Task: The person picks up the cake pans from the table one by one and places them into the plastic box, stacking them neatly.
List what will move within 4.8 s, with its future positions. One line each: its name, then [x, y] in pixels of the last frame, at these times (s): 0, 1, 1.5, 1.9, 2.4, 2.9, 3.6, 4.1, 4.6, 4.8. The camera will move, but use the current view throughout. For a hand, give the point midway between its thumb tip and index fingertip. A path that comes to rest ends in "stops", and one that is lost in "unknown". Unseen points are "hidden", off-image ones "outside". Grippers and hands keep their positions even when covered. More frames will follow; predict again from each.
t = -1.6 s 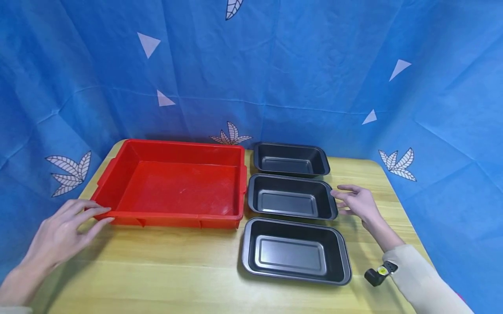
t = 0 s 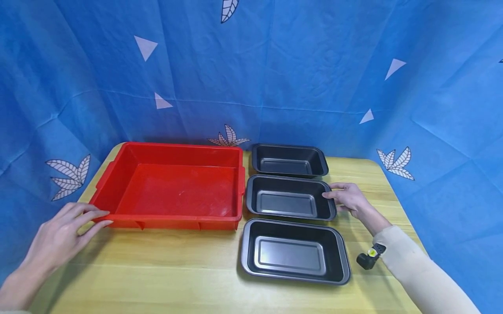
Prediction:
dark metal loaf pan: [291, 197] [297, 190] [297, 179] [286, 170] [261, 167] [238, 164] [206, 164] [185, 170] [170, 175] [164, 178]
right hand: [325, 190] [336, 182] [338, 173] [329, 167] [308, 163] [286, 160] [255, 158] [235, 159] [218, 160] [213, 162]

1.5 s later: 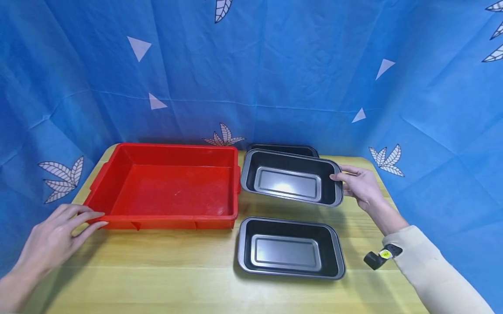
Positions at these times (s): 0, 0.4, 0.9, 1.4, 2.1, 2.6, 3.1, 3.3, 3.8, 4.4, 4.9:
dark metal loaf pan: [292, 178] [281, 170] [256, 167] [233, 165] [201, 164] [181, 171] [165, 176] [160, 179] [156, 183] stops
right hand: [332, 172] [323, 165] [302, 162] [281, 159] [251, 158] [230, 159] [214, 160] [208, 162] [202, 167] [203, 173] [204, 176]

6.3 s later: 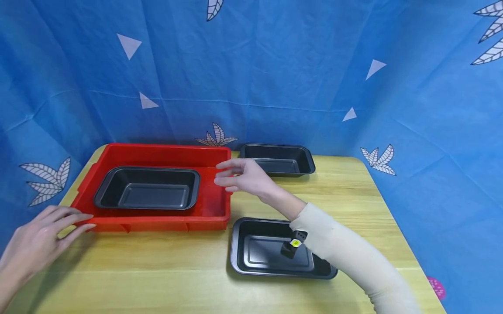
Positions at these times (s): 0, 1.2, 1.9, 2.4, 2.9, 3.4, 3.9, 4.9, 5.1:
dark metal loaf pan: [282, 249] [282, 249] [282, 249] [282, 249] [282, 249] [283, 249] [284, 248] [291, 233] [291, 229]
right hand: [219, 174] [296, 197] [318, 213] [317, 222] [315, 226] [313, 228] [313, 224] [325, 209] [327, 205]

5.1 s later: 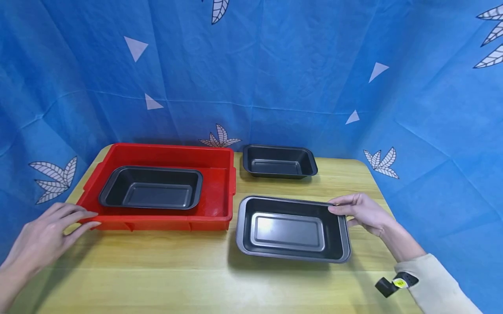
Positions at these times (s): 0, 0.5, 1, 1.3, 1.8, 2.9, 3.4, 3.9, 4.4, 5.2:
dark metal loaf pan: [293, 229] [285, 213] [267, 208] [254, 205] [236, 198] [195, 184] [175, 183] [161, 183] [154, 182] [150, 186]
right hand: [329, 207] [323, 193] [305, 188] [295, 185] [279, 177] [241, 164] [222, 163] [209, 163] [200, 162] [194, 165]

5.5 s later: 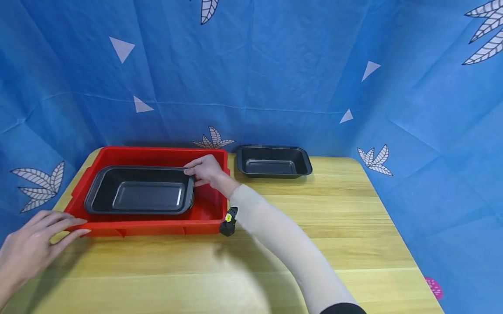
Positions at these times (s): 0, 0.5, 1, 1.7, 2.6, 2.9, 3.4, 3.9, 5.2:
right hand: [187, 168] [192, 168] [196, 161] [226, 147] [272, 152] [289, 153] [308, 157] [319, 162] [306, 159]

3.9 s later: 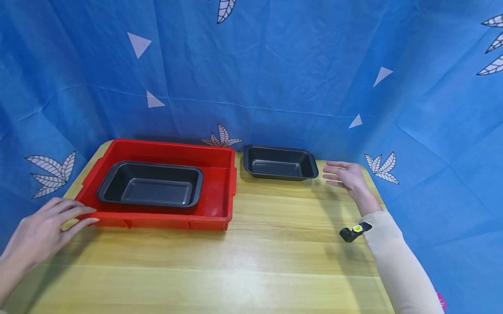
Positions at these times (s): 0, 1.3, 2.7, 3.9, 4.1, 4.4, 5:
right hand: [326, 165] [313, 162] [314, 167] [316, 173] [317, 173] [320, 173] [325, 172]

